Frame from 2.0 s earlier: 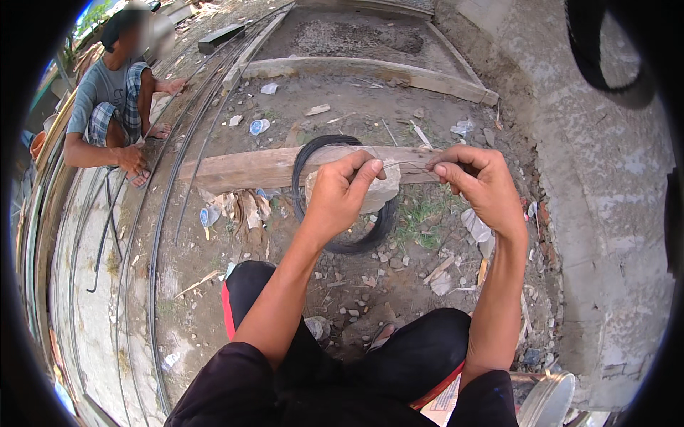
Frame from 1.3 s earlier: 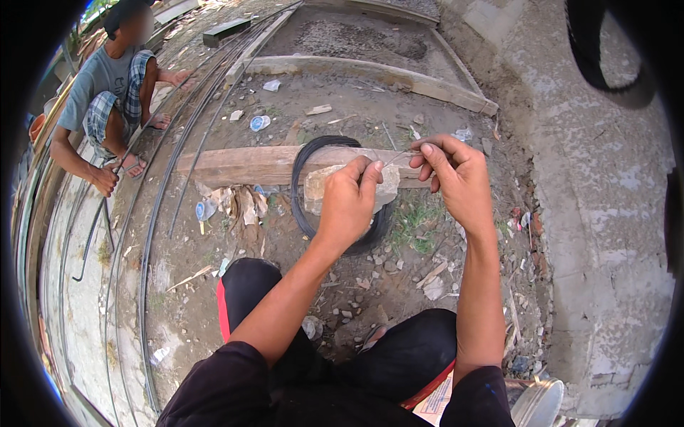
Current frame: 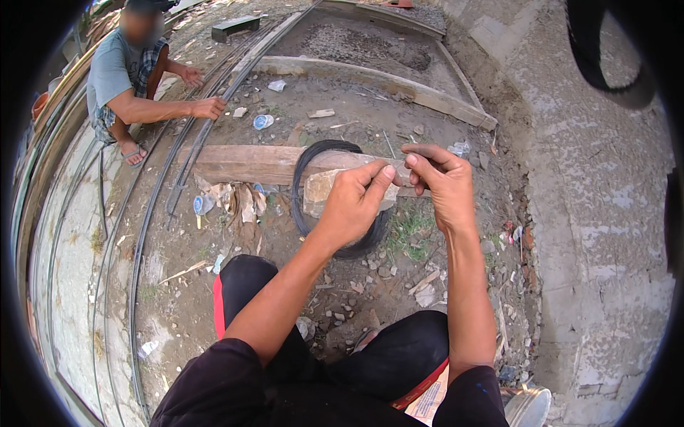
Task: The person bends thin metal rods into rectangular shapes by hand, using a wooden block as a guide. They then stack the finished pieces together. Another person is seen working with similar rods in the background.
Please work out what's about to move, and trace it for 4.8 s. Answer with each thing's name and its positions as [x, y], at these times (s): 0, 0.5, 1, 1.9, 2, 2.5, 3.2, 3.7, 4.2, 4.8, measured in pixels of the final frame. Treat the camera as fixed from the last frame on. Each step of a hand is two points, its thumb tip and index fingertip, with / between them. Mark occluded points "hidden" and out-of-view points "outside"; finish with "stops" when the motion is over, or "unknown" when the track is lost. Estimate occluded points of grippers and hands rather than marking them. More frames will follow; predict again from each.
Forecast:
thin dark tie wire: [398, 161] [393, 160] [382, 172] [398, 132] [382, 144] [314, 199] [369, 200] [341, 186] [307, 199] [329, 213]
left hand: [393, 170]/[395, 185] [380, 158]/[385, 187] [295, 123]/[290, 154] [353, 122]/[353, 162] [320, 113]/[325, 147] [251, 108]/[251, 139] [307, 131]/[335, 141] [245, 124]/[255, 146] [210, 130]/[217, 153] [264, 127]/[274, 155]
right hand: [409, 157]/[405, 150] [397, 152]/[389, 143] [434, 184]/[431, 173] [436, 143]/[436, 141] [393, 207]/[394, 204] [372, 236]/[373, 237] [385, 217]/[383, 221] [405, 209]/[408, 209] [380, 249]/[385, 244] [363, 262]/[352, 263]

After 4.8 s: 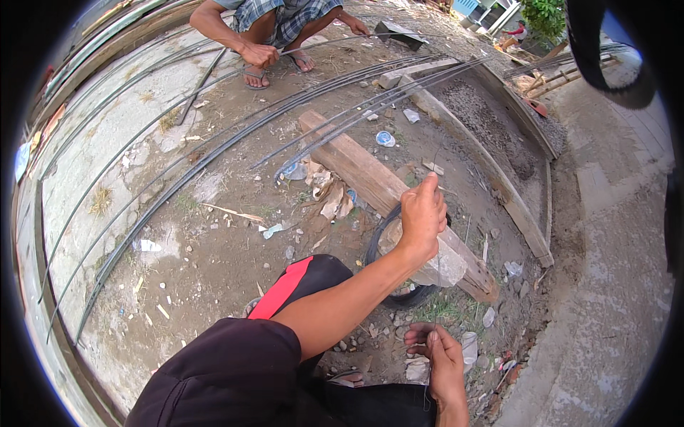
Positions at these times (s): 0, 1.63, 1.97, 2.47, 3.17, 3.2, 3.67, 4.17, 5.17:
thin dark tie wire: [438, 280] [477, 293] [464, 296] [445, 298] [447, 302] [444, 299] [437, 301] [432, 306] [487, 306]
left hand: [435, 174]/[429, 203] [420, 167]/[435, 202] [428, 170]/[449, 201] [412, 163]/[424, 187] [455, 222]/[463, 253] [449, 213]/[454, 244] [435, 183]/[433, 213] [437, 177]/[433, 210] [494, 241]/[470, 280]
right hand: [431, 330]/[418, 324] [502, 349]/[491, 347] [468, 372]/[459, 371] [457, 379]/[454, 374] [447, 331]/[448, 327] [447, 333]/[448, 329] [438, 345]/[443, 344] [435, 345]/[425, 351] [443, 336]/[446, 338]

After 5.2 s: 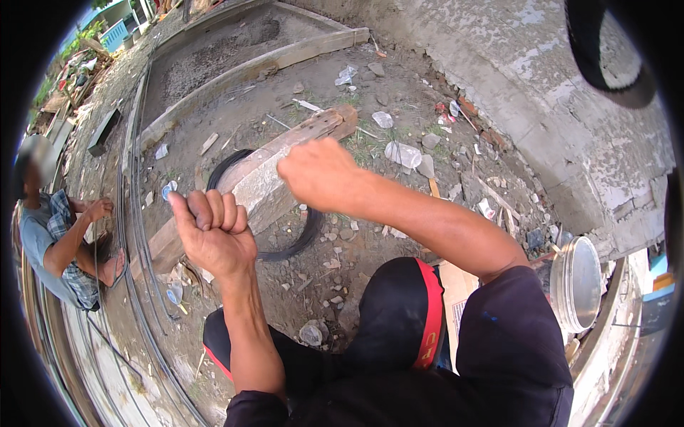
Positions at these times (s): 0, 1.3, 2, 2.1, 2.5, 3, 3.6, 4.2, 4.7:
thin dark tie wire: [262, 190] [314, 248] [303, 213] [301, 231] [298, 216] [275, 244] [277, 261] [373, 202] hidden
left hand: [166, 195]/[203, 228] [160, 218]/[168, 232] [212, 187]/[227, 205] [204, 190]/[219, 207] [209, 171]/[228, 200] [181, 201]/[190, 222] [148, 235]/[154, 248] [140, 209]/[144, 220] [117, 239]/[127, 228]
right hand: [292, 246]/[299, 241] [406, 256]/[397, 250] [350, 243]/[342, 212] [343, 254]/[337, 242] [333, 221]/[333, 222] [324, 254]/[325, 271] [358, 262]/[357, 269] [381, 203]/[372, 203] [367, 199]/[371, 186]

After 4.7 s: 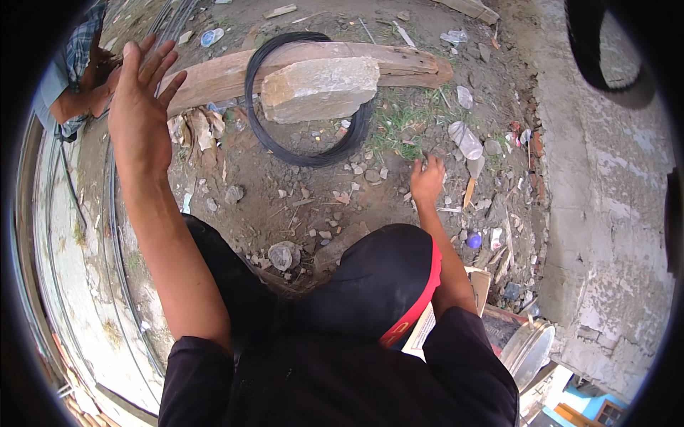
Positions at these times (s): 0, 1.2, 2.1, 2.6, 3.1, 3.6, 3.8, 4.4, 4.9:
thin dark tie wire: hidden [341, 189] [411, 144] [460, 162] [400, 134] [269, 91] [262, 61] [253, 57] [231, 130]
left hand: [133, 45]/[156, 39] [185, 38]/[210, 37] [328, 150]/[317, 147] [291, 132]/[283, 127] outside/[242, 53] [130, 62]/[138, 92] [128, 66]/[133, 93] [157, 61]/[163, 84] [104, 111]/[120, 106]
right hand: [420, 162]/[431, 153] [346, 194]/[348, 190] [513, 155]/[511, 144] [606, 274]/[605, 259] unknown

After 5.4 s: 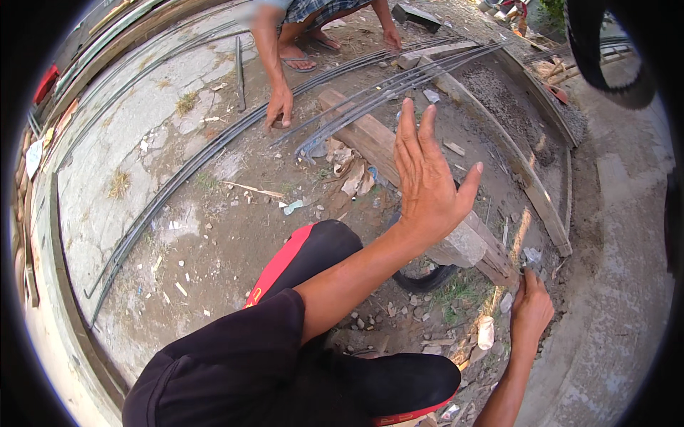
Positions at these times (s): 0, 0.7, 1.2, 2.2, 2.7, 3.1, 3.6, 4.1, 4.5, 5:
thin dark tie wire: [511, 265] [517, 282] [519, 289] [498, 298] [498, 275] [506, 290] [500, 281] [504, 279] [504, 285] [506, 285]
left hand: [478, 167]/[443, 116] [503, 275]/[493, 270] [503, 290]/[501, 285] [485, 304]/[482, 302] [483, 284]/[476, 282] [492, 291]/[482, 297] [489, 291]/[483, 296] [488, 294]/[482, 298] [488, 296]/[483, 298] [494, 294]/[485, 295]
right hand: [526, 282]/[528, 272] [540, 300]/[534, 288] [531, 303]/[531, 291] [511, 302]/[513, 295] [506, 278]/[503, 278] [521, 301]/[521, 294] [506, 284]/[504, 281] [501, 284]/[508, 270] [507, 289]/[510, 283] [509, 289]/[514, 290]

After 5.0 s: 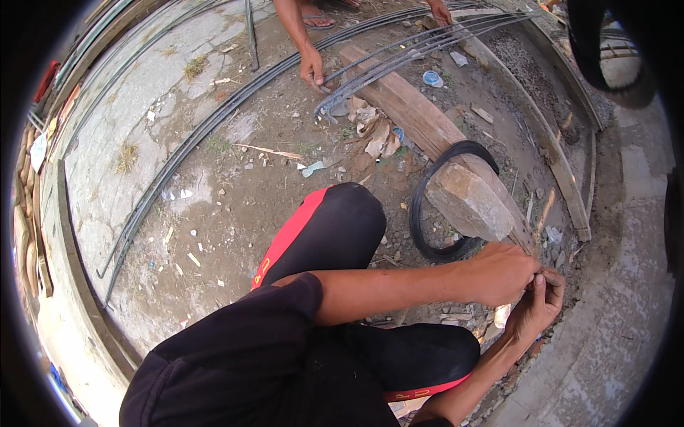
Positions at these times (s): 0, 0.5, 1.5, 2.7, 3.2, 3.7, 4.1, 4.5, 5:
thin dark tie wire: [538, 271] [549, 268] [479, 208] [532, 176] [501, 208] [487, 202] [483, 215] [466, 197] [543, 216]
left hand: [526, 280]/[515, 279] [542, 271]/[535, 278] [401, 52]/[417, 58] [479, 93]/[490, 110] [512, 111]/[523, 129] [460, 60]/[471, 70] [496, 94]/[511, 117] [427, 82]/[429, 111] [517, 140]/[493, 178]
right hand: [540, 275]/[544, 277] [554, 277]/[558, 267] [512, 346]/[506, 348] [533, 228]/[534, 228] [500, 235]/[499, 231] [505, 255]/[487, 257] [479, 238]/[465, 242] [473, 245]/[473, 242] [564, 233]/[567, 227]

